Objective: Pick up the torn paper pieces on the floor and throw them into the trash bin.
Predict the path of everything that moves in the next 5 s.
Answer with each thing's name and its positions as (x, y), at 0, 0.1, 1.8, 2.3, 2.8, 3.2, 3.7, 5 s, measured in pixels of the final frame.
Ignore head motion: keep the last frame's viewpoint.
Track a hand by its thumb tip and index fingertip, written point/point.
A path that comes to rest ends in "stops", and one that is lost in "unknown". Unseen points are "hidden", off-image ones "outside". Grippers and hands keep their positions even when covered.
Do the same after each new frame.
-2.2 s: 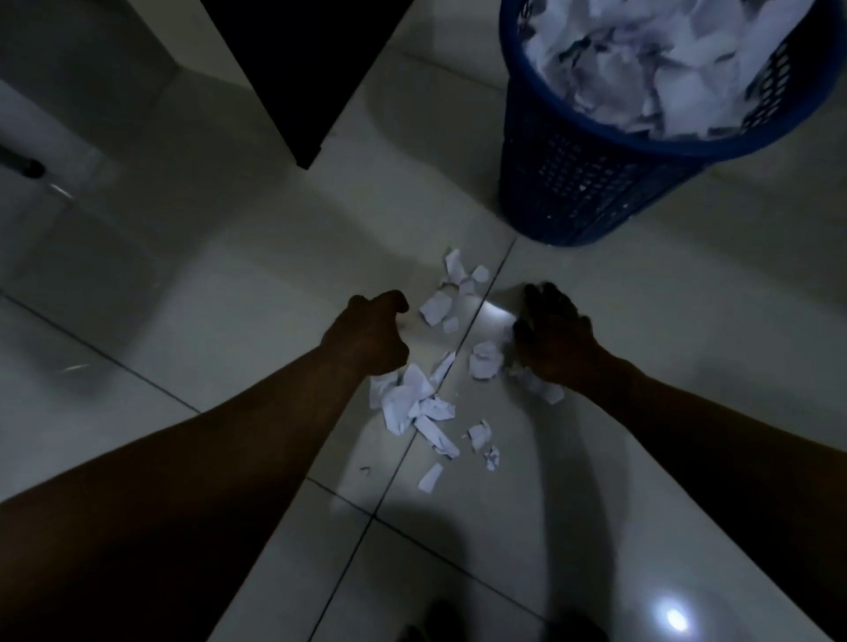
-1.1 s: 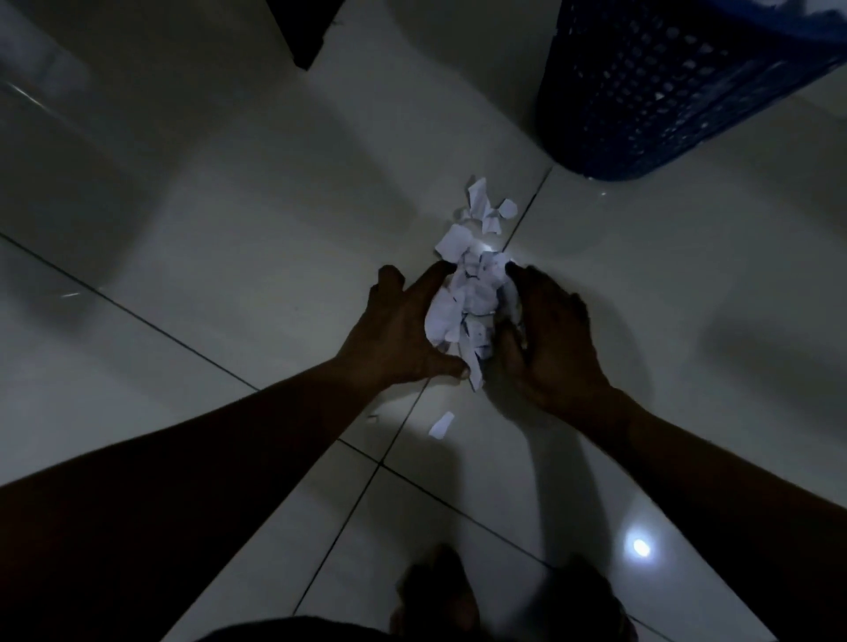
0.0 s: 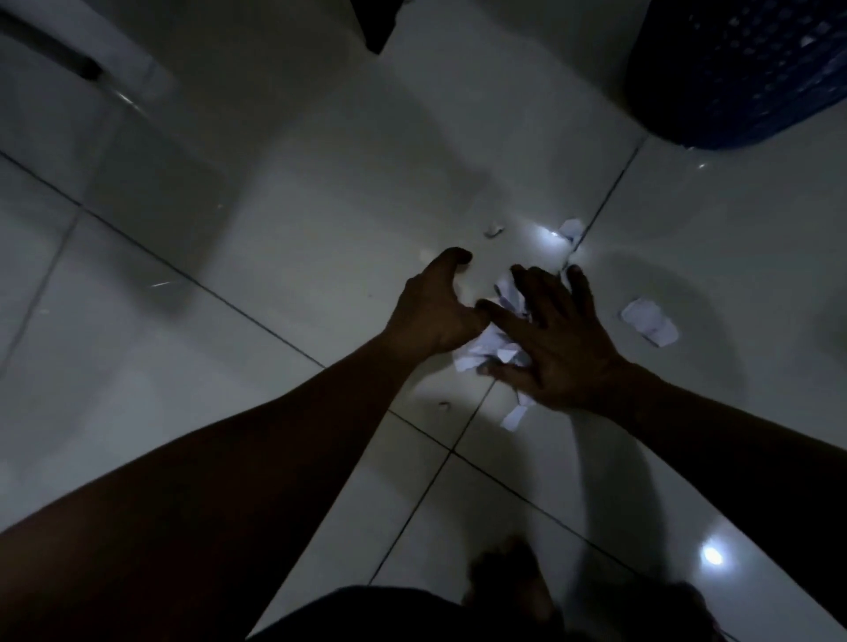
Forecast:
small bunch of white paper scraps: (650, 320) (650, 320) (664, 261) (652, 255) hidden hidden hidden (507, 332)
left hand: (488, 304)/(469, 249) (483, 303)/(469, 257) (681, 281)/(658, 259) (618, 272)/(617, 271) unknown
right hand: (485, 363)/(491, 302) (502, 351)/(502, 302) unknown

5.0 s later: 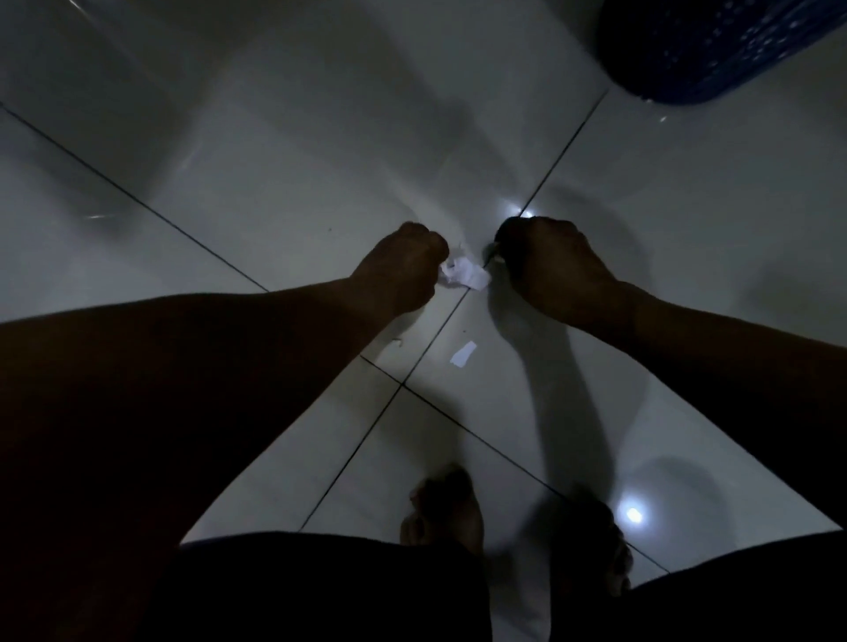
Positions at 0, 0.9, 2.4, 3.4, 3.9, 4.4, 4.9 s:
blue plastic mesh trash bin: (695, 42) (695, 42) (695, 42) (695, 42) (695, 42) outside outside
small bunch of white paper scraps: (459, 271) (419, 268) (431, 193) hidden hidden hidden hidden
left hand: (420, 269)/(424, 273) (425, 272)/(406, 263) (442, 208)/(431, 194) outside outside outside unknown
right hand: (516, 257)/(509, 253) (485, 335)/(469, 314) (468, 254)/(454, 240) outside outside outside unknown

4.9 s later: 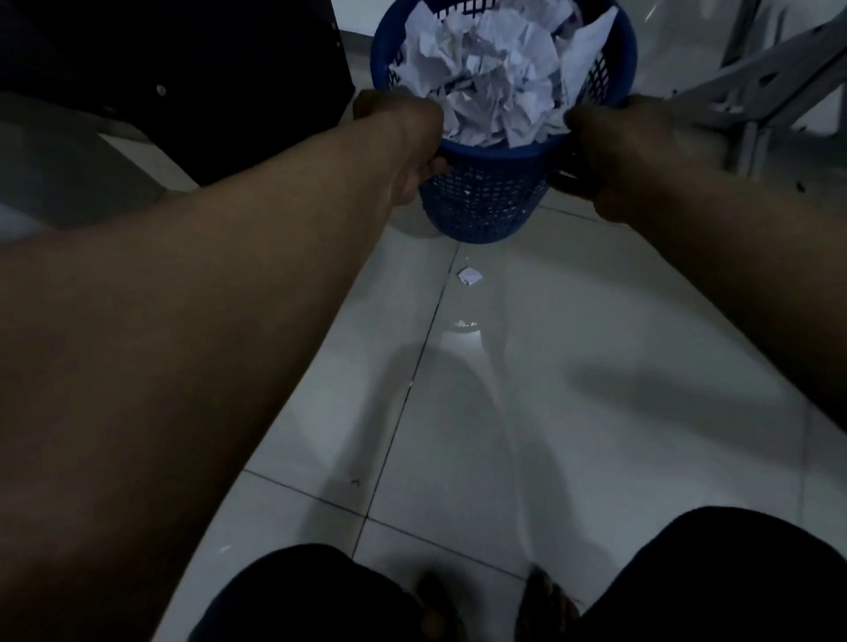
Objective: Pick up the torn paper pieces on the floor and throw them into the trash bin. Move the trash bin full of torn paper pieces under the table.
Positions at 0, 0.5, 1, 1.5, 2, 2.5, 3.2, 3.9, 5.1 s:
blue plastic mesh trash bin: (498, 109) (436, 112) (448, 132) (452, 153) (447, 165) (497, 178) (606, 97) outside outside
small square white paper scrap: (470, 275) (470, 275) (470, 275) (498, 254) (544, 220) (654, 40) hidden hidden hidden
left hand: (439, 118)/(441, 113) (380, 121)/(388, 126) (379, 158)/(373, 155) (387, 175)/(375, 168) (407, 179)/(383, 178) (448, 183)/(416, 170) outside unknown
right hand: (554, 108)/(572, 111) (513, 157)/(500, 155) (462, 292)/(464, 255) (472, 301)/(477, 301) (548, 221)/(541, 217) (663, 29)/(644, 41) unknown

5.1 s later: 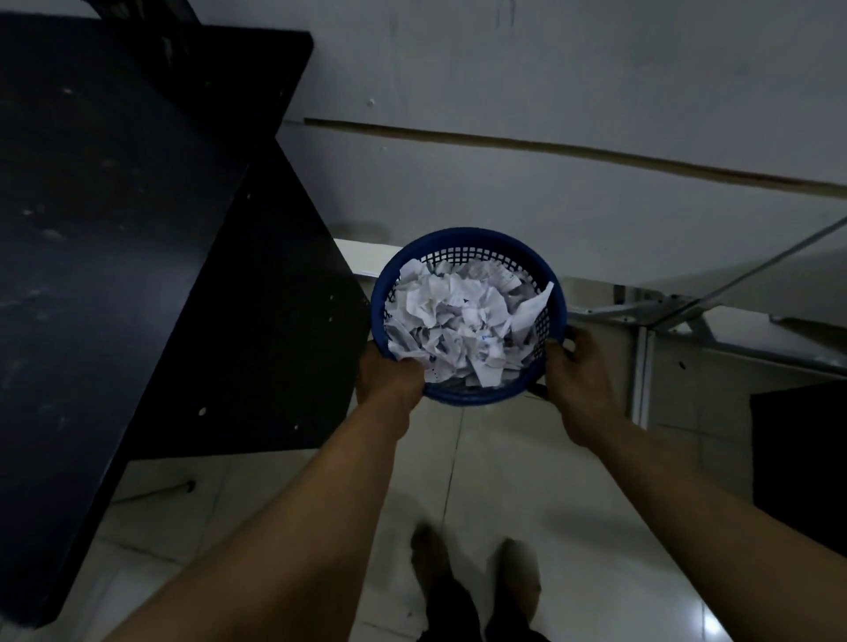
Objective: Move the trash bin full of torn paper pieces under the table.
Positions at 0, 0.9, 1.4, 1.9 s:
blue plastic mesh trash bin: (468, 316) (425, 312) (419, 304) (412, 297)
left hand: (423, 357)/(402, 337) (397, 338)/(386, 344) (393, 338)/(383, 342) (385, 334)/(385, 337)
right hand: (549, 335)/(549, 327) (465, 331)/(472, 319) (452, 323)/(461, 311) (444, 319)/(455, 308)

